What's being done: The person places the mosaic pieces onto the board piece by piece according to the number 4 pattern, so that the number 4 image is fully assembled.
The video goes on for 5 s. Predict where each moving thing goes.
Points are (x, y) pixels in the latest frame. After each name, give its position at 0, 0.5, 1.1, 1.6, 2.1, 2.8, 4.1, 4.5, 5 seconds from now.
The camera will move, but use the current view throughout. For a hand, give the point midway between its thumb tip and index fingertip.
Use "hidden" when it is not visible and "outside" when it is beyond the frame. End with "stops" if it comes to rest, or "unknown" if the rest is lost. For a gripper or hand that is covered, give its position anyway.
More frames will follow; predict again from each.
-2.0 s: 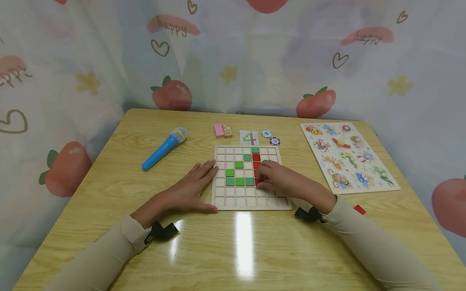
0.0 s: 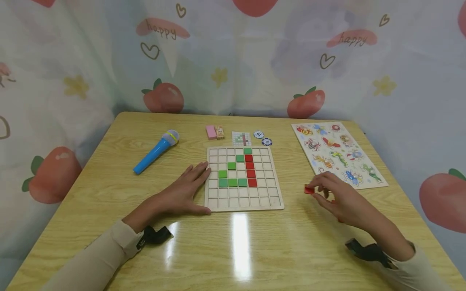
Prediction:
red square mosaic tile: (309, 190) (253, 192) stops
red square mosaic tile: (343, 217) (343, 217) (343, 217) (343, 217) (342, 215) (340, 208) (255, 201) stops
right hand: (313, 195) (257, 196) (292, 195) (337, 215) (342, 217) (340, 213) (285, 196) (331, 204) (342, 208)

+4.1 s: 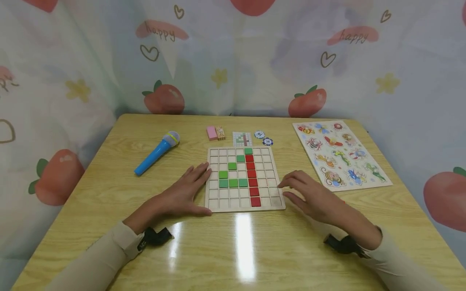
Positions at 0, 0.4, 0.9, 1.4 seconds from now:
red square mosaic tile: (339, 204) (339, 204) (342, 206) (298, 192)
right hand: (286, 196) (333, 204) (345, 208) (305, 197)

